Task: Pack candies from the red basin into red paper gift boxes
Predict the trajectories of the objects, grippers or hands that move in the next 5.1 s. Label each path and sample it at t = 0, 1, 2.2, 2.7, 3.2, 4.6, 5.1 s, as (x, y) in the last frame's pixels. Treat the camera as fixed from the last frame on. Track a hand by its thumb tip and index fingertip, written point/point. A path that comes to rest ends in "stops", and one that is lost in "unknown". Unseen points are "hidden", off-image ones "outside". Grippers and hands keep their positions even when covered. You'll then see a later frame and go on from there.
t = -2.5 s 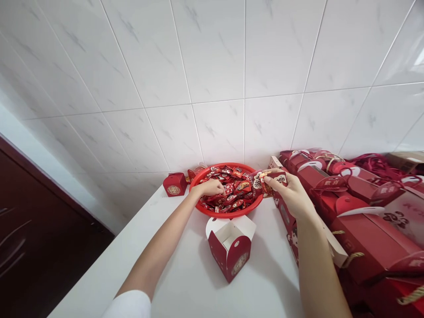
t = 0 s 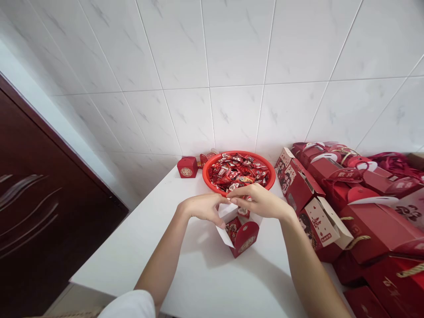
small red gift box with gold emblem: (239, 231) (237, 244) (245, 250) (277, 274) outside hidden hidden
left hand: (224, 228)/(231, 207) (221, 241)/(235, 213) (244, 253)/(243, 243) (246, 239)/(252, 229) (239, 242)/(247, 223) (199, 166)/(200, 163) (183, 169)/(183, 156)
right hand: (232, 200)/(224, 204) (254, 239)/(257, 221) (240, 258)/(253, 228) (274, 287)/(281, 243) outside unknown

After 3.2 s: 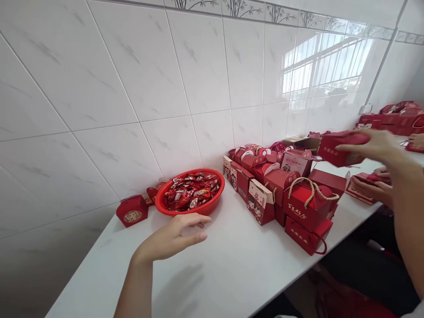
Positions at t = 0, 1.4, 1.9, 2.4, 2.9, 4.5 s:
small red gift box with gold emblem: (132, 211) (132, 211) (131, 211) (137, 219) (197, 231) (218, 248)
left hand: (207, 234)/(211, 221) (151, 197)/(151, 195) (128, 213)/(124, 199) (127, 212)/(129, 209) (185, 243)/(193, 250) (212, 265)/(211, 233)

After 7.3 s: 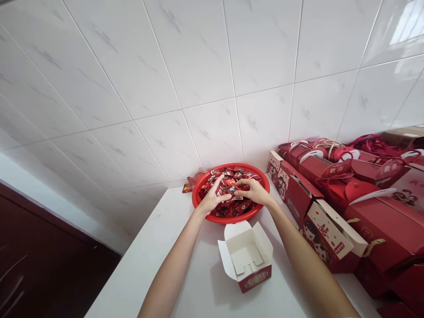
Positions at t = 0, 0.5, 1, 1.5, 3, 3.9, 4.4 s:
handful of wrapped candies: (236, 190) (240, 189) (242, 180) (241, 182) (237, 181) (234, 185) (240, 185)
left hand: (233, 195)/(225, 174) (226, 191)/(221, 174) (222, 184)/(225, 183) (217, 217)/(223, 205) (222, 191)/(219, 179) (226, 194)/(222, 180) (234, 206)/(234, 196)
right hand: (235, 193)/(233, 188) (236, 183)/(240, 181) (239, 178)/(241, 179) (238, 178)/(243, 181) (234, 180)/(234, 180) (231, 186)/(231, 183) (240, 181)/(242, 182)

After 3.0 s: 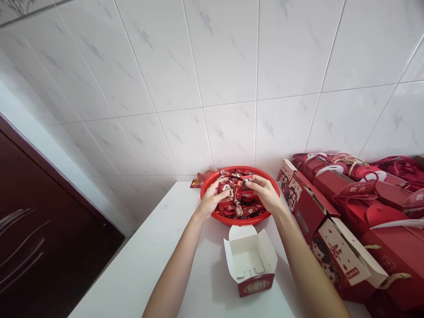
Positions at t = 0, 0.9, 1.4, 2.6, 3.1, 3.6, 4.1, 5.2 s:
small red gift box with gold emblem: (251, 263) (251, 263) (251, 263) (251, 263) (251, 263) (251, 263) (253, 271) (260, 281)
handful of wrapped candies: (248, 184) (244, 188) (251, 188) (249, 271) (249, 271) (249, 271) (249, 271) hidden
red wrapped candy: hidden hidden hidden (234, 208) (239, 208) (241, 235) hidden hidden
left hand: (232, 191)/(229, 179) (235, 195)/(232, 181) (241, 209)/(241, 199) (230, 215)/(235, 209) (245, 203)/(240, 210) (248, 239)/(241, 250) (241, 270)/(241, 246) (261, 301)/(259, 273)
right hand: (246, 183)/(245, 183) (243, 188)/(242, 186) (253, 185)/(254, 186) (260, 220)/(252, 211) (263, 217)/(255, 209) (272, 235)/(261, 219) (270, 302)/(259, 274) (279, 292)/(278, 265)

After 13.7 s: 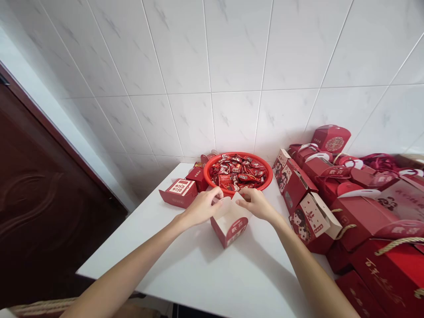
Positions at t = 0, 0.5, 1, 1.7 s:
left hand: (224, 203)/(222, 203) (216, 199)/(221, 199) (213, 239)/(229, 202) (215, 188)/(216, 183)
right hand: (237, 201)/(240, 202) (241, 227)/(226, 203) (240, 186)/(236, 185) (230, 173)/(237, 173)

